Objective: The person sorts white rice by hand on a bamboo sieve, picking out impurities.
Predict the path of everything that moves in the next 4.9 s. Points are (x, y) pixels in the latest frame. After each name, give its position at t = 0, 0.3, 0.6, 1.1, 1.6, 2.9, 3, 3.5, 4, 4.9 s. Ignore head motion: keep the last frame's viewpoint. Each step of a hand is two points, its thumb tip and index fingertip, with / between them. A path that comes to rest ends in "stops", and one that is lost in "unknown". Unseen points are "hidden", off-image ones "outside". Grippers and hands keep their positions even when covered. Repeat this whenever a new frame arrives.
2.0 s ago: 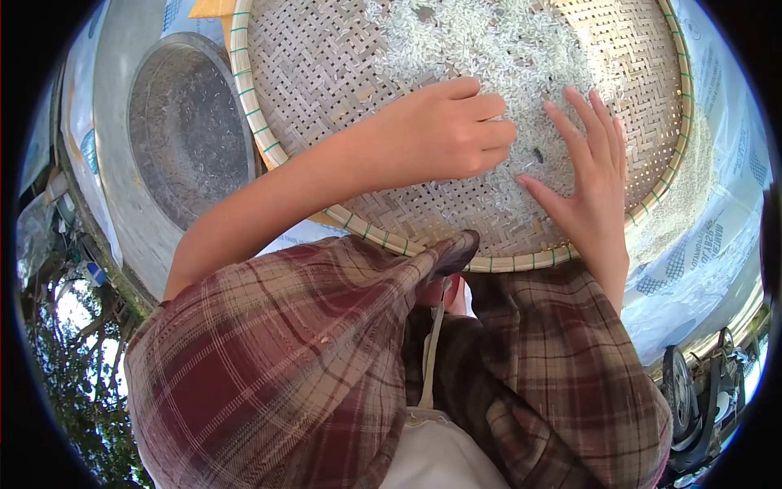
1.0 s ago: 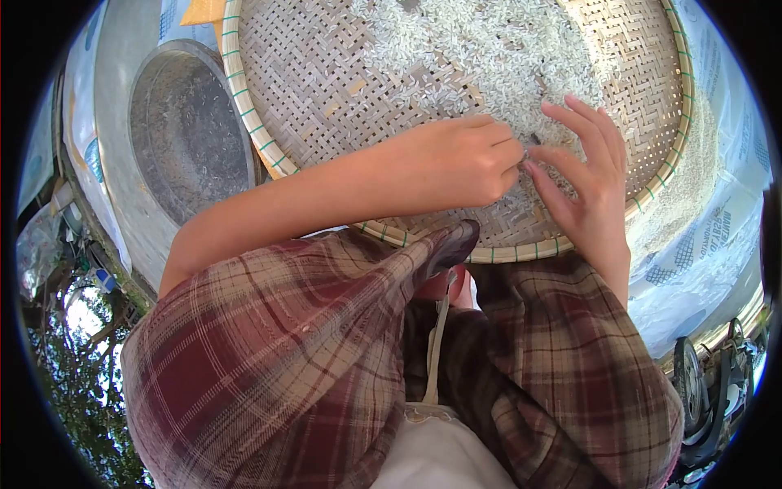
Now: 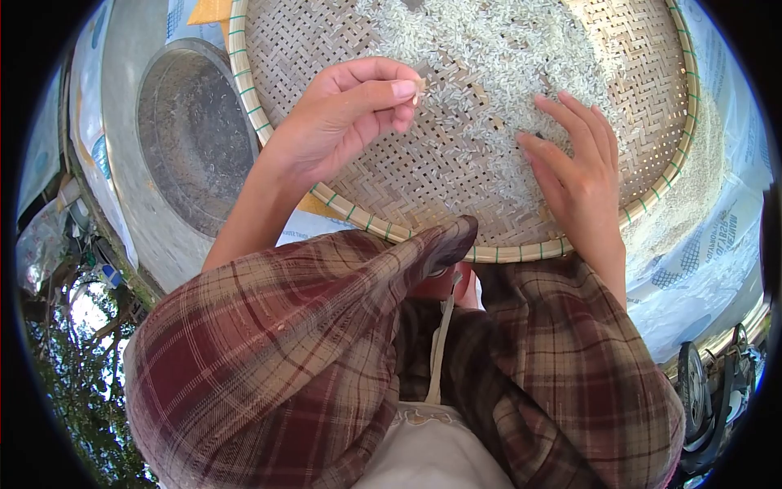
pinch of tan rice husks: (420, 88) (417, 99) (406, 90) hidden hidden (531, 79) (545, 73) (466, 16) hidden hidden
left hand: (401, 83)/(414, 87) (408, 103)/(410, 99) (399, 92)/(403, 93) (395, 116)/(410, 116) (404, 149)/(406, 139) (516, 84)/(523, 90) (537, 67)/(544, 79) (428, 6)/(450, 24) (174, 140)/(178, 142) (553, 112)/(560, 101)
right hand: (537, 155)/(528, 139) (534, 153)/(523, 133) (534, 153)/(524, 136) (539, 153)/(534, 145) (532, 157)/(527, 146) (565, 117)/(555, 113) (556, 112)/(548, 102) (648, 126)/(617, 75) (624, 123)/(633, 141) (593, 160)/(589, 142)

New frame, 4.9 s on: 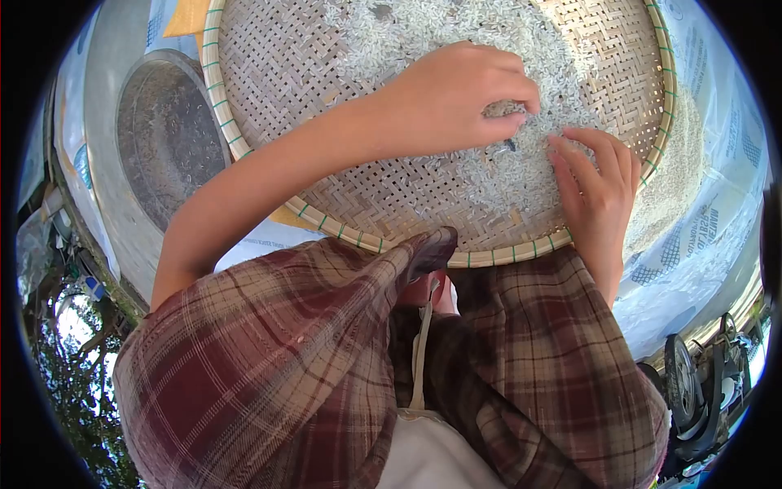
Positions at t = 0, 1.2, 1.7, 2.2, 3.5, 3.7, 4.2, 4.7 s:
small pale husk grain: hidden hidden hidden hidden hidden (527, 124) (519, 125) (507, 126)
left hand: (519, 117)/(526, 105) (523, 117)/(532, 109) (493, 55)/(511, 98) (513, 136)/(513, 125) (506, 115)/(506, 112) (520, 125)/(516, 124) (504, 123)/(506, 125) (491, 137)/(490, 138)
right hand: (562, 163)/(558, 144) (565, 155)/(572, 144) (504, 156)/(514, 117) (568, 113)/(585, 92) (551, 123)/(566, 101) (523, 135)/(533, 115) (523, 138)/(529, 125) (511, 137)/(516, 126)

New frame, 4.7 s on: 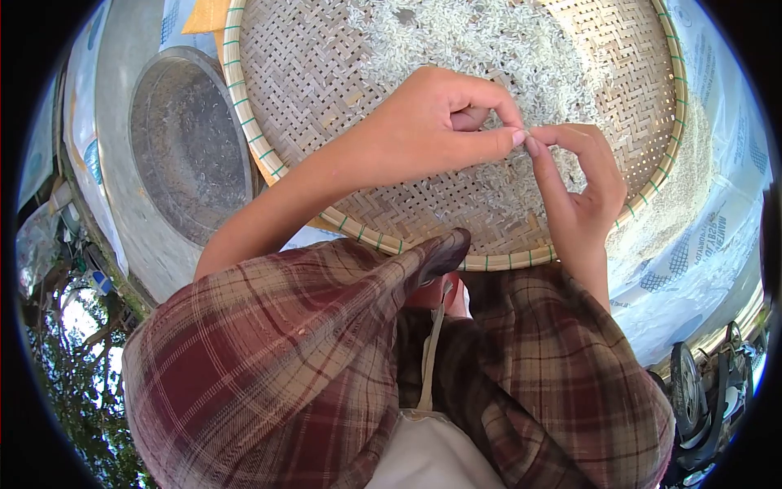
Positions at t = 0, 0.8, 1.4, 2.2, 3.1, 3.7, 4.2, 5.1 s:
round woven bamboo sieve with rice: (455, 92) (455, 92) (455, 92) (454, 76) (445, 27) (449, 34) (444, 45) (457, 54)
left hand: (513, 144)/(511, 145) (157, 98)/(166, 93) (160, 72)/(143, 68) (221, 33)/(194, 25) (216, 49)/(206, 55) (215, 42)/(206, 36) (234, 53)/(232, 47) (240, 54)/(222, 60)
right hand: (531, 145)/(537, 134) (606, 130)/(610, 121) (564, 133)/(590, 95) (645, 135)/(676, 115) (654, 145)/(647, 144) (678, 155)/(670, 151) (673, 157)/(664, 160) (668, 159)/(700, 161)

